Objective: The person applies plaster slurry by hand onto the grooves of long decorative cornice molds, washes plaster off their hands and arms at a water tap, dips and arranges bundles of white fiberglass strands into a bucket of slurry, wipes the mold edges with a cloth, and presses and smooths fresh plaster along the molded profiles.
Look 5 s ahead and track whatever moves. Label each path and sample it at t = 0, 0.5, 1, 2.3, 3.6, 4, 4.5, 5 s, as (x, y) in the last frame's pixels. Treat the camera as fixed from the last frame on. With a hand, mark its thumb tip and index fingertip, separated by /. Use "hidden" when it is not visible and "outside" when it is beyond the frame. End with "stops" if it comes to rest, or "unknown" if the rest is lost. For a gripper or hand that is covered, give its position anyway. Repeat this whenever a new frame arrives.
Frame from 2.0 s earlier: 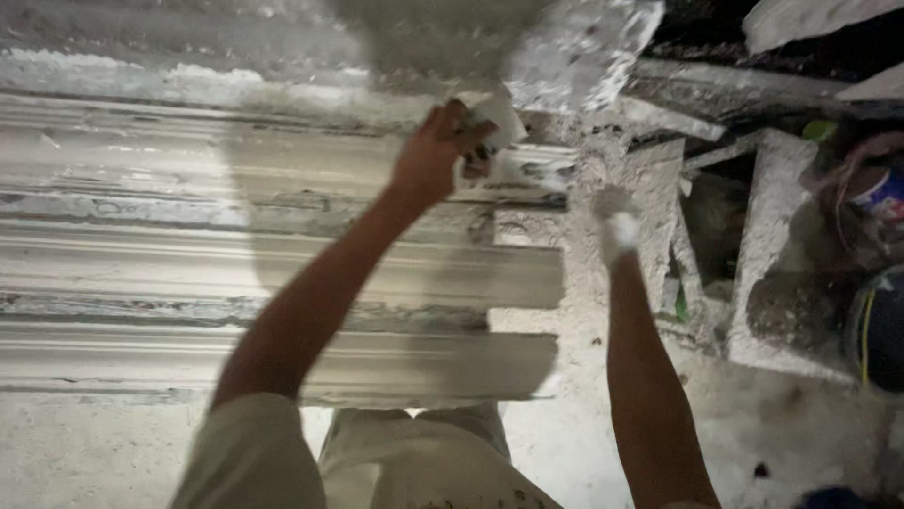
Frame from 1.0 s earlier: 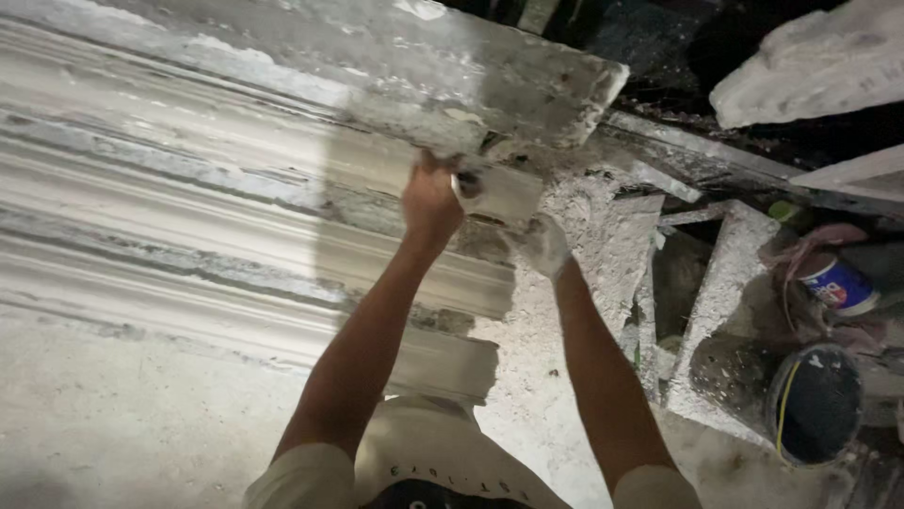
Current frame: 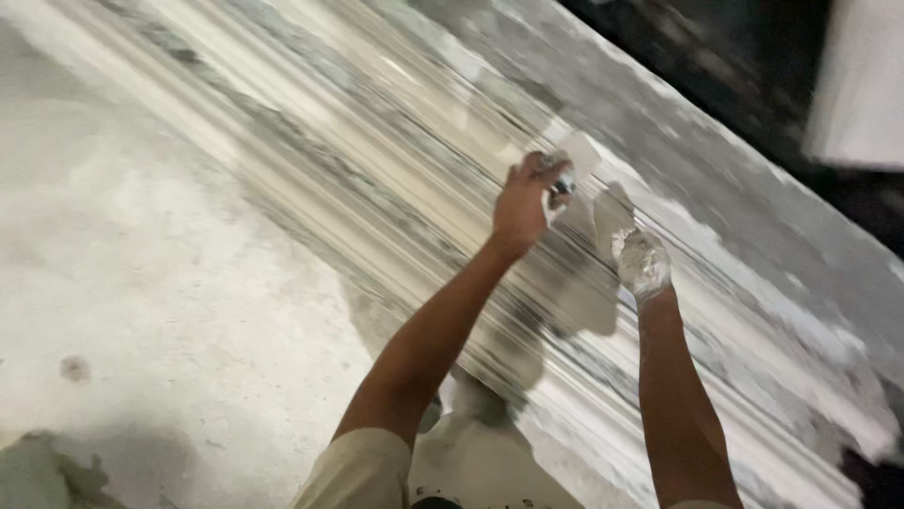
small rectangular plastic tub: (568, 165) (380, 48) outside outside outside outside outside hidden
left hand: (571, 196)/(572, 158) (410, 94)/(409, 58) outside outside outside outside (296, 3)/outside (433, 115)/(385, 97)
right hand: (642, 213)/(634, 211) (511, 125)/(497, 120) (385, 11)/(364, 8) outside outside outside outside (412, 99)/(397, 79)

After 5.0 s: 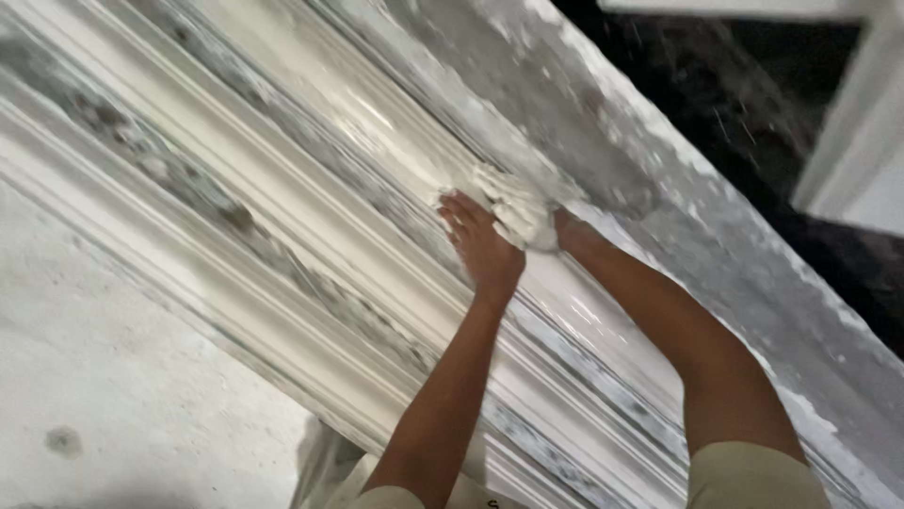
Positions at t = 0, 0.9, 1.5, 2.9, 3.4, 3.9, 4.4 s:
left hand: (508, 213)/(451, 185) (713, 371)/(658, 345) (784, 469)/(741, 448) outside outside outside outside
right hand: (491, 204)/(473, 173) (717, 382)/(700, 354) outside/(835, 482) (847, 491)/(808, 479) (768, 460)/(753, 453) (814, 484)/(791, 470) (874, 462)/(826, 443)

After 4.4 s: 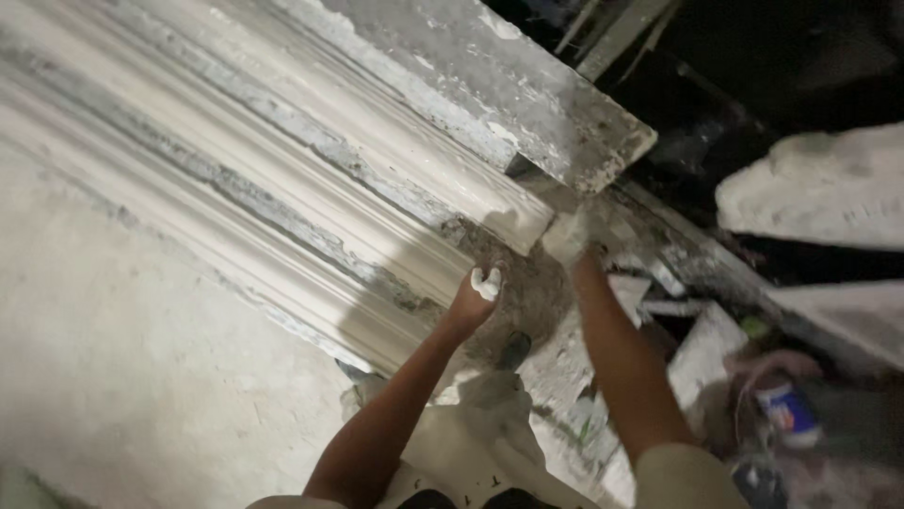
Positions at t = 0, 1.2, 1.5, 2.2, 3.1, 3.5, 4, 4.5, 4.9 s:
long plaster-coated cornice mold: (360, 110) (326, 107) (327, 117) (341, 110) (388, 134) (388, 134) (388, 134) hidden hidden
left hand: (505, 261)/(507, 267) (489, 217)/(489, 221) (475, 219)/(476, 224) (479, 216)/(474, 222) (479, 230)/(483, 230) (508, 270)/(499, 260) (500, 336)/(501, 326) (520, 437)/(519, 434) outside
right hand: (567, 174)/(535, 177) (491, 182)/(492, 183) (487, 186)/(486, 190) (493, 181)/(488, 180) (491, 184)/(496, 204) (554, 231)/(543, 237) (598, 352)/(585, 345) outside outside

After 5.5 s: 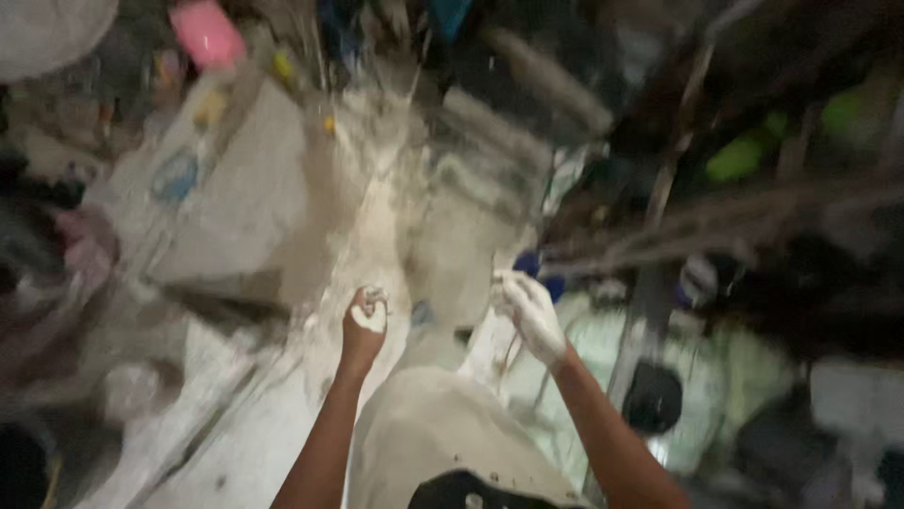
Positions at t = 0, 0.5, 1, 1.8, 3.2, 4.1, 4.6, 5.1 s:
left hand: (380, 304)/(381, 293) (409, 182)/(403, 175) (459, 118)/(449, 113) (475, 65)/(462, 73) (357, 149)/(353, 161) (323, 124)/(313, 130) (314, 115)/(312, 120) (343, 115)/(330, 118)
right hand: (509, 290)/(496, 283) (550, 129)/(537, 131) (510, 27)/(496, 35) outside (345, 170)/(337, 169) (318, 119)/(318, 127) (355, 115)/(323, 121) (317, 138)/(318, 146)

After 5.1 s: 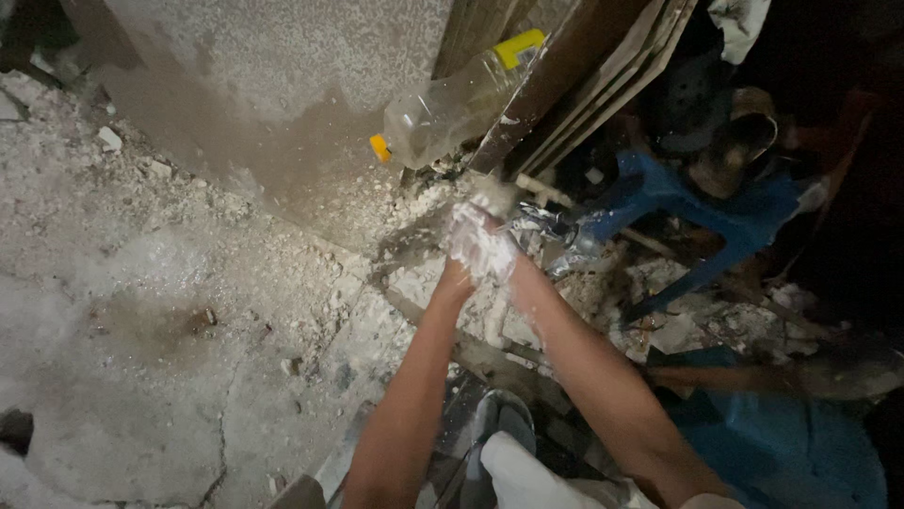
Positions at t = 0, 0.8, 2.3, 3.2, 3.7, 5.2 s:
left hand: (501, 237)/(497, 217) (486, 200)/(477, 197) (530, 215)/(507, 205) (480, 182)/(484, 169) (549, 253)/(501, 228) (507, 234)/(472, 216)
right hand: (455, 191)/(444, 194) (484, 190)/(462, 194) (414, 160)/(406, 187) (453, 207)/(447, 211) (418, 208)/(431, 211) (474, 170)/(467, 194)

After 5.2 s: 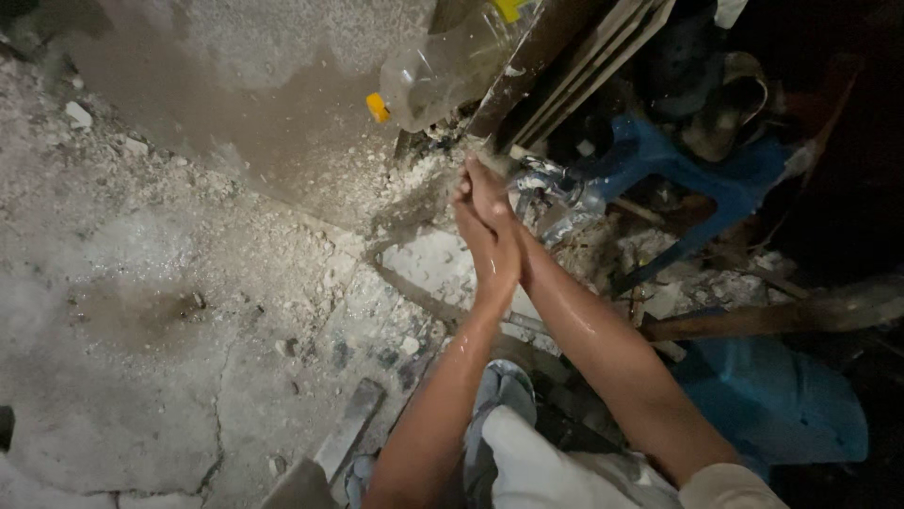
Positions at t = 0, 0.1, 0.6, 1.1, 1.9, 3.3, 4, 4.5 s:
left hand: (500, 208)/(465, 192) (502, 200)/(458, 189) (477, 186)/(469, 174) (487, 160)/(482, 174) (491, 218)/(479, 184) (469, 181)/(468, 159) (495, 157)/(470, 131) (594, 209)/(576, 224)
right hand: (465, 145)/(458, 169) (477, 161)/(466, 179) (486, 179)/(472, 197) (481, 201)/(477, 188) (466, 168)/(456, 175) (489, 163)/(468, 162) (501, 174)/(485, 172) (528, 213)/(502, 206)

